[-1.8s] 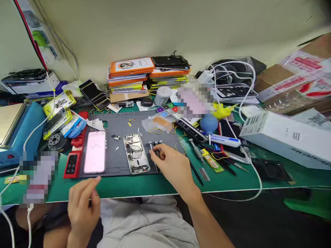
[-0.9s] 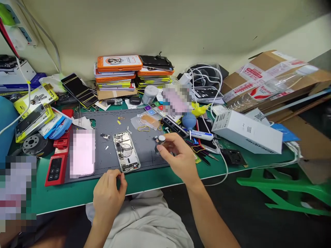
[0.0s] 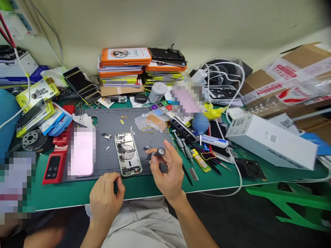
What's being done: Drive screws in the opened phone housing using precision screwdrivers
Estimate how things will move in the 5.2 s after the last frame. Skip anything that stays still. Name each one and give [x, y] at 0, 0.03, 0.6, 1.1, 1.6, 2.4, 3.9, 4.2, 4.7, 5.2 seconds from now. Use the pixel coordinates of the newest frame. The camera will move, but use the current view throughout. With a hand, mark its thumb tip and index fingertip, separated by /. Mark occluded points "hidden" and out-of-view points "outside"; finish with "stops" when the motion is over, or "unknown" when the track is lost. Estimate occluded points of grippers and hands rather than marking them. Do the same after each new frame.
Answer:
dark metal precision screwdriver: [159, 153] [158, 153] [173, 157] [177, 164] [173, 164] [172, 164] [166, 155] [157, 162] [135, 165] [140, 165]
left hand: [116, 176]/[119, 178] [116, 177]/[119, 178] [116, 176]/[120, 177] [119, 175]/[123, 169] [119, 172]/[122, 173] [107, 160]/[107, 163] [124, 174]/[128, 169] [116, 173]/[123, 165] [109, 176]/[120, 166] [111, 176]/[121, 168]
right hand: [154, 158]/[162, 144] [153, 157]/[160, 144] [160, 159]/[181, 151] [162, 165]/[188, 156] [160, 166]/[184, 155] [158, 167]/[182, 152] [165, 158]/[183, 140] [149, 167]/[164, 154] [134, 168]/[134, 153] [137, 168]/[144, 153]

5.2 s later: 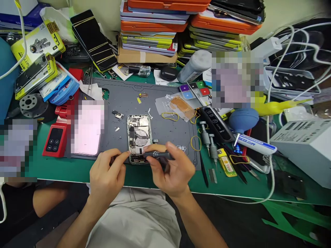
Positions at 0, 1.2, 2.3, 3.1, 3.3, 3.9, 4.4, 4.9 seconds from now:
dark metal precision screwdriver: [157, 156] [148, 155] [135, 161] [138, 157] stops
left hand: [115, 158]/[128, 153] [119, 158]/[129, 154] [119, 160]/[129, 156] [118, 160]/[129, 157] [119, 160]/[129, 156] [119, 161]/[130, 156] [91, 160]/[82, 146] [93, 154]/[80, 142]
right hand: [150, 158]/[171, 142] [144, 158]/[152, 145] [140, 164]/[132, 158] [136, 157]/[132, 153] [137, 159]/[133, 152] [139, 159]/[136, 153] [140, 159]/[138, 153] [140, 158]/[139, 152]

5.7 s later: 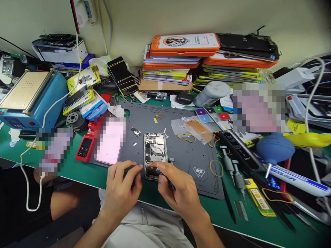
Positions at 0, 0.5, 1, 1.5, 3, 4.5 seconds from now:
dark metal precision screwdriver: [156, 170] [154, 169] [158, 171] [161, 169] [169, 168] [160, 172]
left hand: [135, 172]/[141, 168] [134, 174]/[141, 173] [134, 173]/[141, 171] [135, 172]/[142, 169] [142, 169]/[145, 167] [144, 171]/[146, 170]
right hand: [159, 174]/[155, 163] [161, 176]/[154, 163] [163, 176]/[162, 163] [161, 174]/[169, 162] [166, 173]/[179, 159] [164, 177]/[169, 165]

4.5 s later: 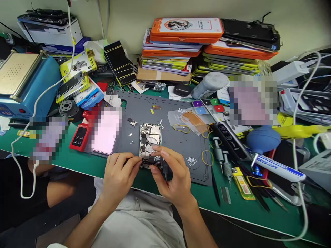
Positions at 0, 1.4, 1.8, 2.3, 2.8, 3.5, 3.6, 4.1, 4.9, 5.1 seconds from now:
dark metal precision screwdriver: [153, 159] [166, 159] [181, 156] [196, 154] [195, 150] [188, 150] stops
gray precision screwdriver: [176, 165] [176, 165] [176, 165] [176, 165] [176, 165] [190, 155] [174, 151] [157, 142] [145, 146] [143, 148]
left hand: [138, 160]/[140, 159] [142, 159]/[143, 158] [127, 150]/[130, 148] [123, 149]/[126, 146] [131, 163]/[136, 164] [135, 164]/[137, 159] [136, 165]/[138, 156] [136, 164]/[139, 158] stops
right hand: [157, 165]/[162, 152] [161, 164]/[179, 149] [174, 161]/[203, 146] [190, 153]/[230, 139] [189, 150]/[189, 147] [178, 155]/[182, 151] [169, 154]/[180, 142] [149, 149]/[161, 134] [147, 152]/[141, 138] [147, 154]/[138, 144]

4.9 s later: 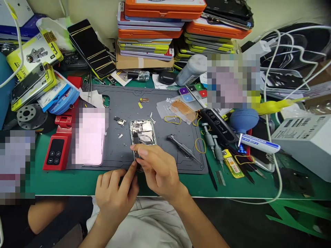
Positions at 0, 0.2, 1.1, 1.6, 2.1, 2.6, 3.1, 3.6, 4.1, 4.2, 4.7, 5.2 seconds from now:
gray precision screwdriver: [141, 154] [138, 157] [148, 154] [142, 154] [149, 156] [148, 154] [185, 142] [162, 151] stops
gray precision screwdriver: [209, 138] [209, 138] [209, 138] [209, 138] [209, 138] [209, 138] [209, 138] [217, 137] [224, 135] [241, 135] [164, 155] [154, 152]
left hand: [131, 172]/[133, 165] [130, 172]/[133, 166] [130, 172]/[134, 163] [130, 172]/[133, 165] [129, 172]/[133, 164] [128, 172]/[132, 164] [125, 166]/[132, 156] [124, 165]/[132, 155] [126, 168]/[132, 159] [126, 169]/[132, 160] [126, 172]/[133, 161] [127, 172]/[133, 163]
right hand: [142, 158]/[136, 148] [144, 162]/[132, 156] [145, 157]/[150, 147] [143, 156]/[137, 145] [138, 157]/[161, 138] [138, 157]/[151, 140] [181, 142]/[182, 128] [209, 131]/[199, 130] [219, 128]/[216, 128] [234, 130]/[231, 128] [162, 157]/[173, 145] [147, 156]/[154, 141]

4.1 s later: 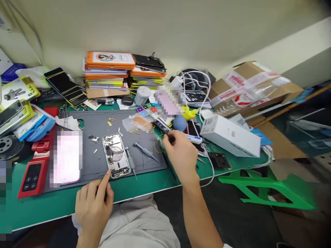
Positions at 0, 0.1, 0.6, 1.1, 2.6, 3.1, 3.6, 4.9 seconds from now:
gray precision screwdriver: [171, 139] [176, 138] [126, 161] [122, 161] [125, 164] [156, 156] [156, 157] [155, 160]
left hand: [105, 181]/[108, 171] [105, 182]/[108, 172] [106, 185]/[110, 173] [106, 185]/[110, 174] [108, 176]/[109, 174] [91, 171]/[94, 167] [112, 168]/[112, 168] [108, 168]/[113, 169]
right hand: [166, 135]/[166, 135] [171, 135]/[171, 134] [124, 162]/[127, 151] [117, 164]/[116, 151] [123, 169]/[127, 153] [157, 155]/[164, 144] [155, 158]/[163, 146] [154, 160]/[161, 147]

